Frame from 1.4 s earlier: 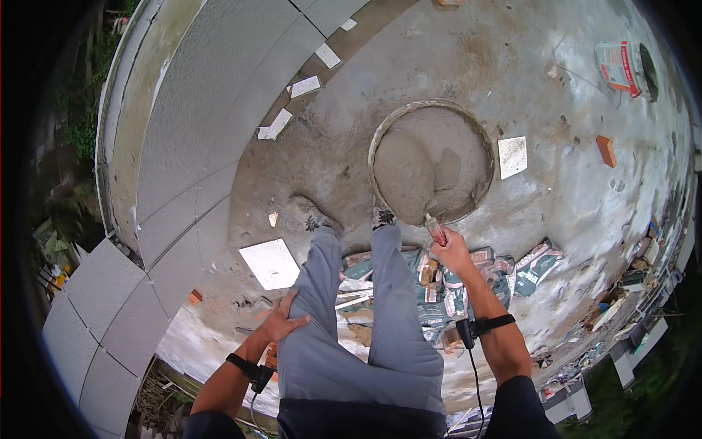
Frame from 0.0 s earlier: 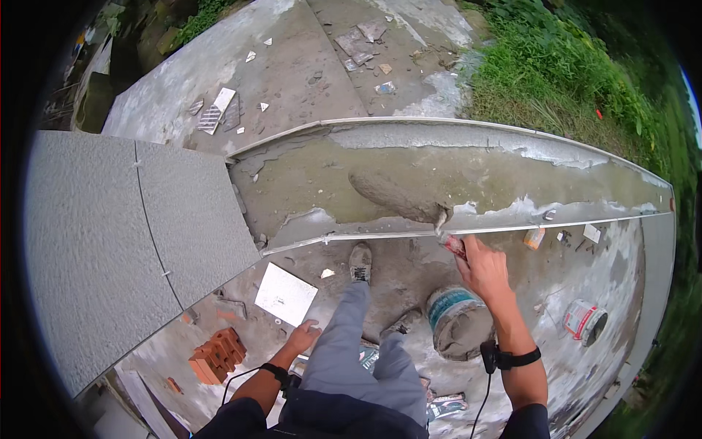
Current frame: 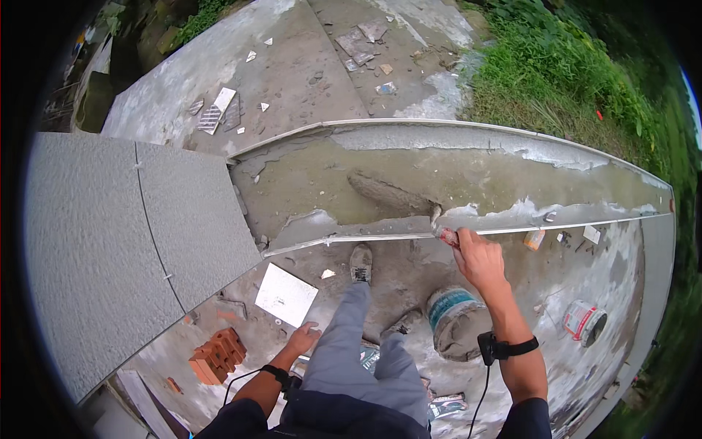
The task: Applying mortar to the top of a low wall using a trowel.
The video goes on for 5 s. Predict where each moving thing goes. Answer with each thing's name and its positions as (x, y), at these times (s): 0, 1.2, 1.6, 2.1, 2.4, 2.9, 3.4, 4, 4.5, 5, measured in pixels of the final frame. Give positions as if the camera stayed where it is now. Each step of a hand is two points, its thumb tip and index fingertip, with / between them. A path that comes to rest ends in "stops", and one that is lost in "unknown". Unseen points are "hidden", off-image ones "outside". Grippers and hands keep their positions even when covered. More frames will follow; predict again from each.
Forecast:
trowel with red handle: (417, 205) (456, 341) (443, 344) (462, 359) (483, 370) (502, 226) (504, 193) (505, 195) (531, 200) (472, 339)
left hand: (321, 333)/(317, 325) (358, 358)/(349, 331) (358, 361)/(348, 335) (360, 355)/(351, 334) (352, 343)/(343, 327) (324, 325)/(320, 314) (310, 327)/(309, 321) (297, 320)/(298, 314) (298, 304)/(299, 299) (304, 284)/(303, 282)
right hand: (462, 260)/(468, 247) (459, 358)/(463, 355) (433, 359)/(434, 359) (450, 381)/(451, 382) (468, 403)/(472, 401) (502, 295)/(513, 284) (515, 249)/(522, 237) (520, 246)/(524, 239) (522, 258)/(530, 255) (442, 366)/(451, 367)

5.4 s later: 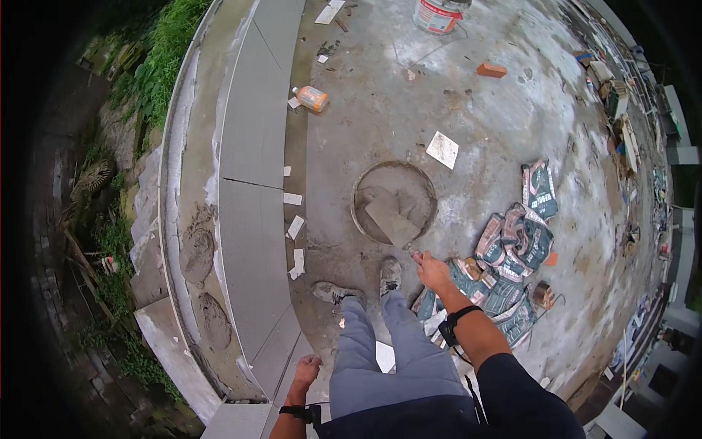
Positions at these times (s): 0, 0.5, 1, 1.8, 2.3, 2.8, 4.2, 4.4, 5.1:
trowel with red handle: (399, 230) (400, 241) (429, 274) (447, 267) (420, 239) (404, 234) (491, 284) (481, 279) (482, 287)
left hand: (320, 358)/(321, 367) (333, 361)/(334, 366) (329, 358)/(330, 362) (318, 369)/(321, 372) (327, 381)/(331, 382) (320, 375)/(323, 376) (305, 391)/(306, 389) (288, 372)/(290, 373) (271, 364)/(271, 354)
right hand: (419, 267)/(426, 260) (414, 274)/(420, 268) (445, 301)/(452, 294) (462, 287)/(473, 280) (430, 230)/(441, 229) (427, 241)/(435, 250) (504, 306)/(509, 303) (498, 301)/(502, 291) (484, 309)/(488, 301)

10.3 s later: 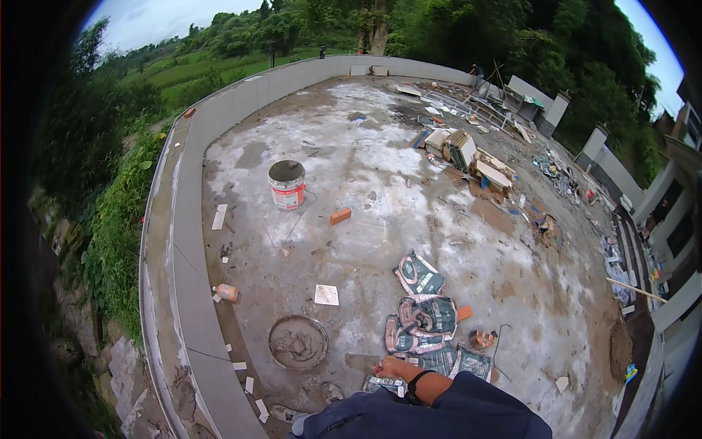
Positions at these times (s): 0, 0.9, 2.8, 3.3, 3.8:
left hand: outside (268, 434)/(269, 436) unknown
right hand: (376, 376)/(382, 372) (377, 378)/(385, 372) (385, 368)/(388, 365) (385, 371)/(392, 367) (390, 371)/(397, 367)

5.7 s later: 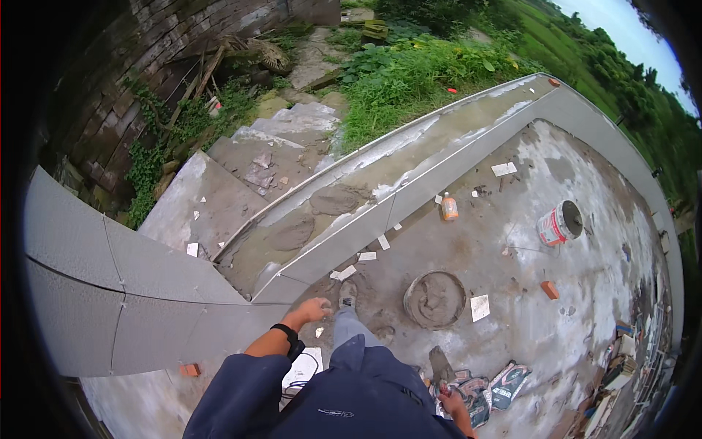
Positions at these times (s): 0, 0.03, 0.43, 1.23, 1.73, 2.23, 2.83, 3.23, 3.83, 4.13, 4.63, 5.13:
trowel with red handle: (442, 371) (441, 371) (438, 381) (439, 375) (446, 379) (459, 414) (537, 357) (573, 304) (583, 225) (575, 227) stops
left hand: (330, 313)/(327, 305) (331, 314)/(328, 306) (318, 320)/(315, 313) (315, 319)/(310, 319) (320, 309)/(312, 308) (376, 287)/(368, 287) (456, 301)/(446, 303) (456, 303)/(451, 308) (497, 307)/(496, 310) (543, 298)/(538, 306) (541, 292)/(534, 300) (498, 309)/(492, 314)
right hand: (439, 396)/(444, 397) (438, 397)/(443, 399) (431, 402)/(435, 408) (429, 396)/(437, 395) (432, 399)/(438, 403) (445, 426)/(447, 434) (535, 377)/(536, 381) (575, 326)/(575, 327) (591, 243)/(590, 240) (586, 234)/(584, 234) (574, 242)/(572, 239) (557, 239)/(555, 235)

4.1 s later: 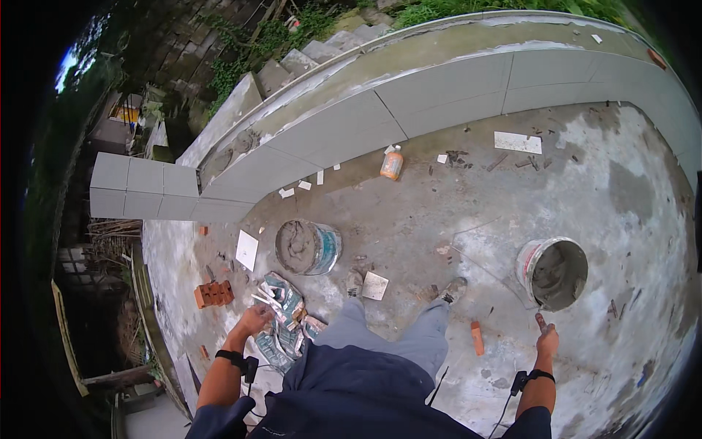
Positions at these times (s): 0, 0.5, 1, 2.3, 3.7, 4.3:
teal and white mortar bucket: (307, 247) (307, 247) (307, 247) (297, 247) (294, 243) (290, 242)
left hand: (270, 313)/(269, 315) (290, 313)/(287, 313) (299, 295)/(300, 294) (308, 283)/(311, 276) (290, 275)/(290, 275) (288, 271)/(289, 272)
right hand: (547, 331)/(548, 327) (507, 325)/(511, 318) (442, 294)/(450, 288) (302, 241)/(315, 238) (289, 264)/(292, 261) (289, 263)/(292, 258)

